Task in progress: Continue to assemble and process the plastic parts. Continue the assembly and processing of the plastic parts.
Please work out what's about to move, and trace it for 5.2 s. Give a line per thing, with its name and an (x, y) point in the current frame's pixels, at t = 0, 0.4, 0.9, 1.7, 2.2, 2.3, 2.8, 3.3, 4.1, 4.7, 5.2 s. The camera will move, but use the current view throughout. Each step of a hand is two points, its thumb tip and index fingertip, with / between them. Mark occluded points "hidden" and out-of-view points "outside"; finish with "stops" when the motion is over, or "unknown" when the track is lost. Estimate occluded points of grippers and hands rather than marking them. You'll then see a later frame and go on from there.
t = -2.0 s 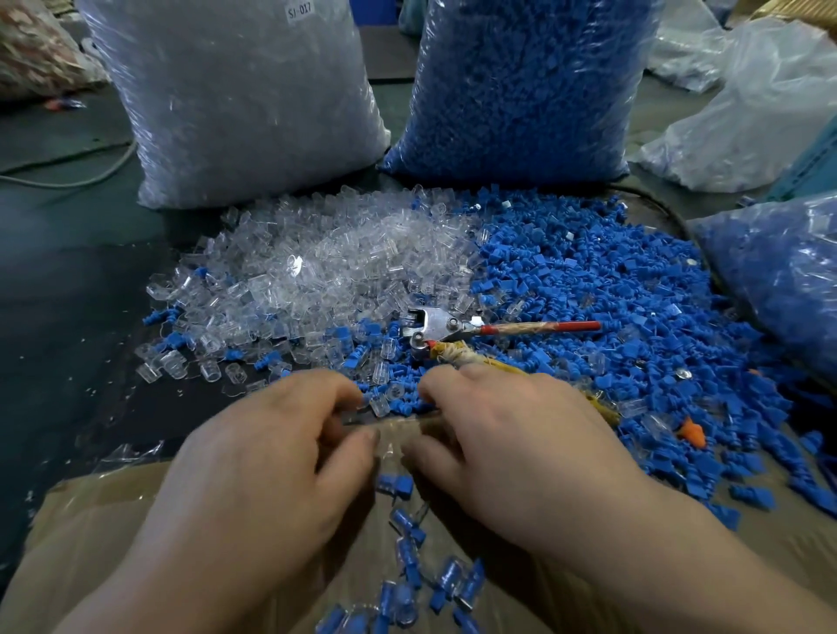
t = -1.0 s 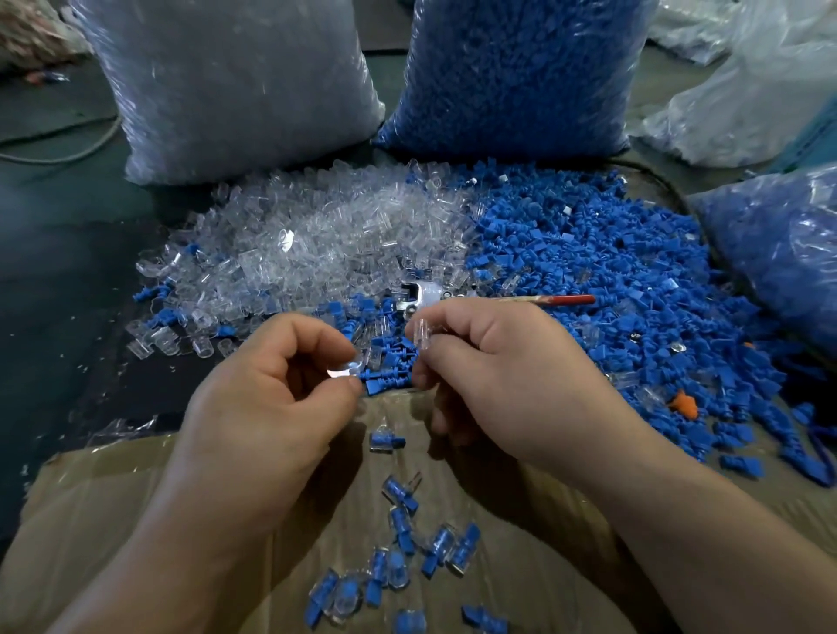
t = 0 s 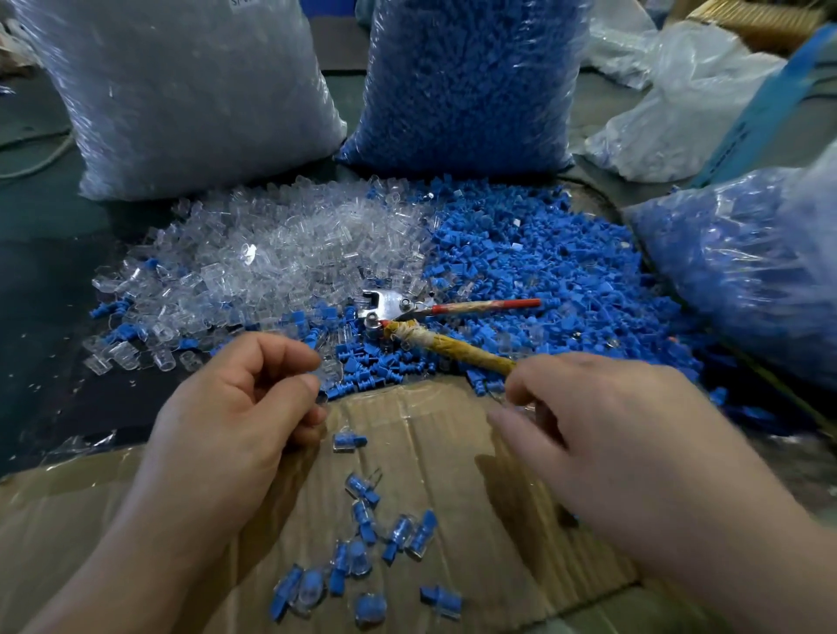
pliers with red and yellow handles: (425, 325) (425, 325) (425, 325) (425, 325) (425, 325) (425, 325) (425, 325) (425, 325) (425, 325) (417, 321) (423, 295)
clear plastic cap: (315, 374) (331, 378) (336, 379) (340, 377) (342, 375) (348, 381) (325, 359) (332, 362) (327, 370) (325, 374) (313, 364)
blue plastic insert: hidden hidden hidden hidden hidden hidden (424, 263) (365, 337) (332, 366) (330, 369) (318, 358)
left hand: (308, 383)/(319, 361) (322, 381)/(338, 363) (333, 383)/(347, 357) (372, 426)/(389, 403) (341, 386)/(350, 366) (347, 389)/(360, 368) (318, 383)/(320, 353) (321, 369)/(324, 359) (336, 379)/(337, 367) (327, 387)/(327, 365) (316, 375)/(311, 352)
right hand: (485, 400)/(509, 397) (560, 498)/(582, 419) (497, 396)/(484, 367) (387, 380)/(394, 367) (423, 395)/(418, 391) (410, 394)/(417, 393) (424, 266)/(434, 277) (367, 340)/(355, 331) (337, 361)/(331, 363) (416, 356)/(430, 277) (440, 329)/(441, 271)

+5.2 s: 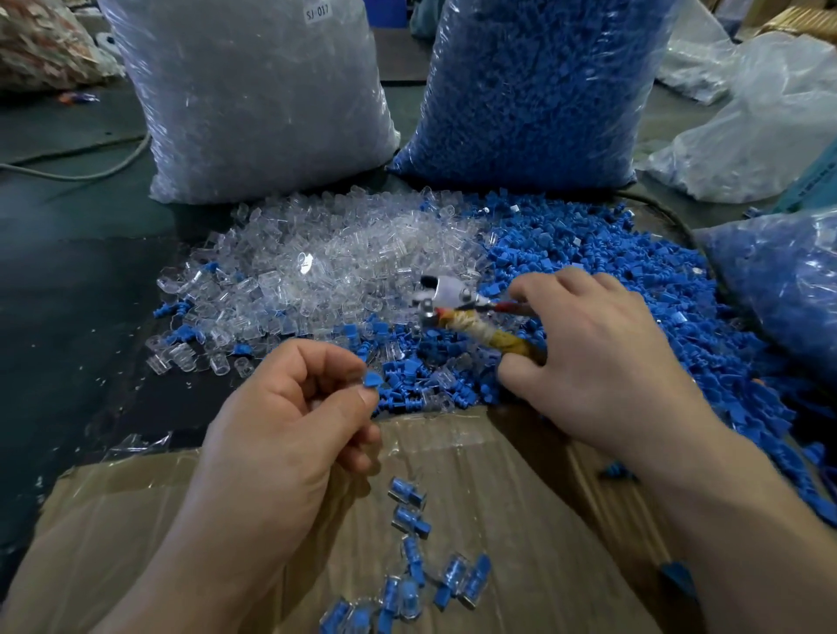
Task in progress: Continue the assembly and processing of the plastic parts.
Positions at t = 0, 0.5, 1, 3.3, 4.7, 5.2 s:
pliers with red and yellow handles: (480, 318) (438, 374) (440, 376) (470, 329) stops
clear plastic cap: (368, 386) (348, 380) (349, 374) (383, 506) (371, 540) (371, 540)
blue plastic insert: (373, 379) (362, 373) (350, 366) (387, 503) (371, 539) (371, 539)
clear plastic cap: hidden hidden hidden hidden (362, 377) (385, 378)
blue plastic insert: hidden hidden hidden hidden (442, 336) (421, 362)
left hand: (368, 396)/(368, 374) (338, 389)/(348, 366) (345, 384)/(353, 362) (377, 503)/(405, 475) (381, 391)/(356, 355) (382, 404)/(386, 372)
right hand: (498, 356)/(499, 293) (458, 421)/(435, 340) (462, 423)/(428, 360) (582, 541)/(607, 496) (451, 336)/(428, 325) (426, 367)/(409, 356)

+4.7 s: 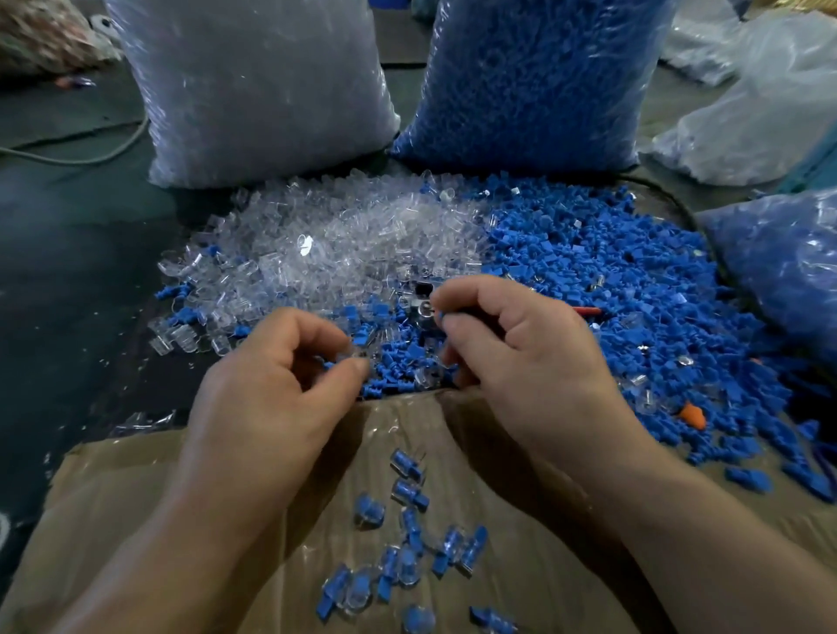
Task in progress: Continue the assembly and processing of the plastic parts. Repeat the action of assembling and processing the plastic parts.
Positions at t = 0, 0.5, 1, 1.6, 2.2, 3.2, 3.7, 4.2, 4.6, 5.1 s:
pliers with red and yellow handles: (429, 299) (429, 299) (429, 299) (429, 299) (474, 324) (433, 347) (437, 357) (474, 323) stops
clear plastic cap: (358, 356) (381, 357) (387, 361) (372, 370) (371, 370) (342, 340) (344, 342) (379, 379) (399, 377) (410, 413)
blue plastic insert: (438, 316) (416, 340) (393, 361) (378, 365) (376, 366) (341, 331) (344, 335) (386, 376) (405, 375) (416, 412)
left hand: (376, 368)/(352, 335) (378, 382)/(383, 351) (381, 371)/(390, 350) (378, 388)/(372, 353) (373, 379)/(372, 353) (338, 354)/(343, 331) (340, 360)/(343, 330) (373, 380)/(379, 358) (404, 382)/(403, 364) (397, 359)/(396, 388)
right hand: (447, 316)/(424, 306) (422, 345)/(404, 335) (406, 359)/(383, 343) (431, 376)/(414, 289) (464, 369)/(487, 292) (470, 395)/(430, 311) (463, 401)/(433, 342) (463, 358)/(478, 286) (407, 373)/(429, 388) (395, 386)/(427, 428)

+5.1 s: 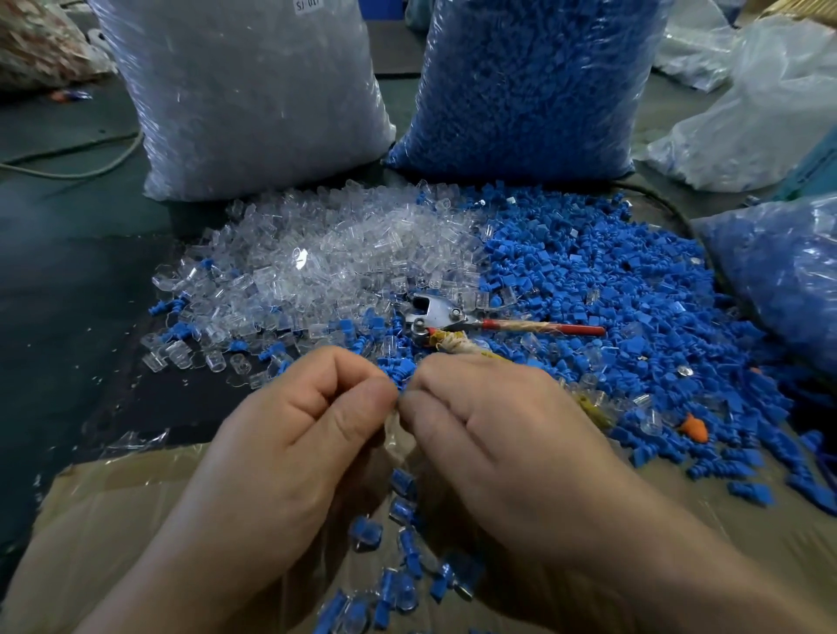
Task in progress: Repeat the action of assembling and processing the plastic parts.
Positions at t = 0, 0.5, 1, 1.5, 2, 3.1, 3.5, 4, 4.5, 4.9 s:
clear plastic cap: (408, 430) (419, 466) (430, 503) stops
blue plastic insert: (414, 428) (423, 467) (433, 507) stops
clear plastic cap: hidden hidden hidden hidden (388, 401) (361, 372) (360, 371) (366, 384) stops
blue plastic insert: hidden hidden hidden hidden hidden hidden hidden hidden (419, 333) (375, 379)
left hand: (395, 378)/(394, 404) (406, 482)/(405, 466) (360, 398)/(359, 385) (336, 384)/(331, 388) (400, 392)/(392, 391) (362, 391)/(361, 385) (345, 376)/(361, 384) (362, 385)/(356, 375) (368, 380)/(360, 369) (377, 388)/(368, 371)
right hand: (394, 403)/(427, 445) (388, 407)/(428, 375) (432, 391)/(432, 392) (413, 365)/(408, 368) (392, 402)/(381, 382) (424, 359)/(420, 361) (399, 394)/(384, 376) (409, 386)/(388, 382) (421, 341)/(411, 341) (393, 394)/(367, 381)

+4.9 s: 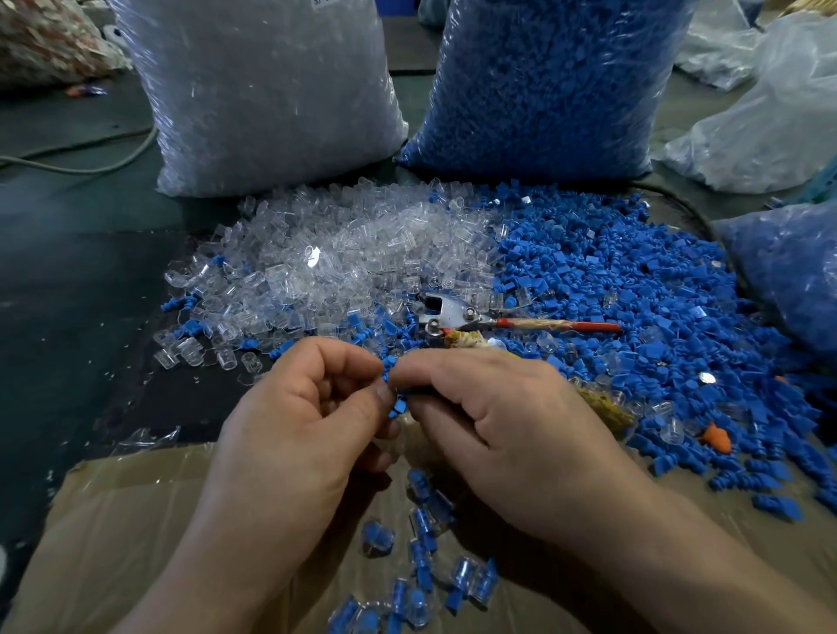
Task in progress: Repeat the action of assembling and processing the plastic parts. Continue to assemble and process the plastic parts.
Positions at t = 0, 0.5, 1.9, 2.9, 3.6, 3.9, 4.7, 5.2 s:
pliers with red and yellow handles: (485, 335) (485, 335) (451, 366) (464, 379) (495, 337) stops
clear plastic cap: (386, 380) (393, 385) (358, 365) (365, 372) (402, 393) (407, 374) (398, 468) (409, 476)
blue plastic insert: (391, 379) (398, 384) (360, 357) hidden (406, 387) (410, 382) (399, 466) (409, 472)
left hand: (392, 388)/(383, 371) (397, 409)/(397, 375) (360, 379)/(362, 357) (369, 396)/(380, 358) (400, 394)/(405, 370) (393, 370)/(404, 366) (403, 466)/(407, 449) (372, 378)/(324, 353)
right hand: (410, 395)/(383, 381) (418, 391)/(389, 375) (488, 410)/(458, 336) (469, 425)/(444, 361) (421, 392)/(436, 375) (422, 419)/(426, 403) (407, 437)/(438, 455) (409, 414)/(444, 380)

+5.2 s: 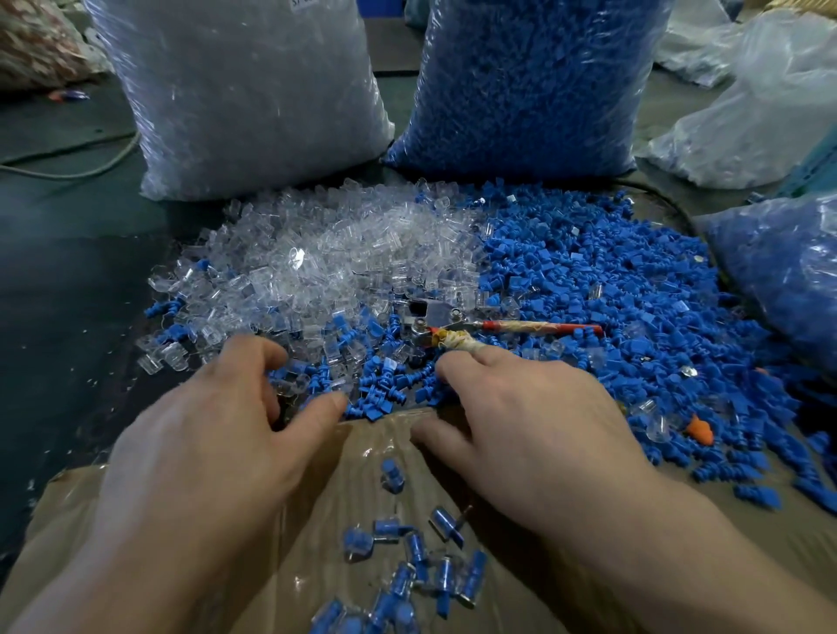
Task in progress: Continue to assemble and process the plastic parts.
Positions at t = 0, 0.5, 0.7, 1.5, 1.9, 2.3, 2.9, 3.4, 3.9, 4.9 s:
pliers with red and yellow handles: (473, 337) (473, 337) (473, 337) (473, 337) (473, 337) (473, 337) (473, 337) (473, 337) (461, 329) (415, 356)
clear plastic cap: hidden hidden hidden hidden hidden (328, 366) (376, 386) (379, 384) (372, 391) (318, 356)
blue plastic insert: hidden hidden hidden hidden hidden hidden (388, 391) (388, 391) (379, 386) (320, 348)
left hand: (350, 379)/(305, 356) (359, 393)/(365, 372) (357, 391)/(364, 376) (379, 416)/(378, 390) (364, 414)/(371, 383) (353, 380)/(334, 343) (377, 415)/(368, 335) (388, 412)/(378, 354) (375, 416)/(370, 379) (311, 358)/(313, 349)
right hand: (391, 415)/(427, 380) (413, 377)/(402, 369) (413, 366)/(399, 355) (404, 365)/(392, 357) (437, 330)/(420, 326) (541, 259)/(521, 239) (395, 388)/(379, 380) (396, 393)/(379, 383) (455, 370)/(469, 275) (464, 408)/(431, 324)

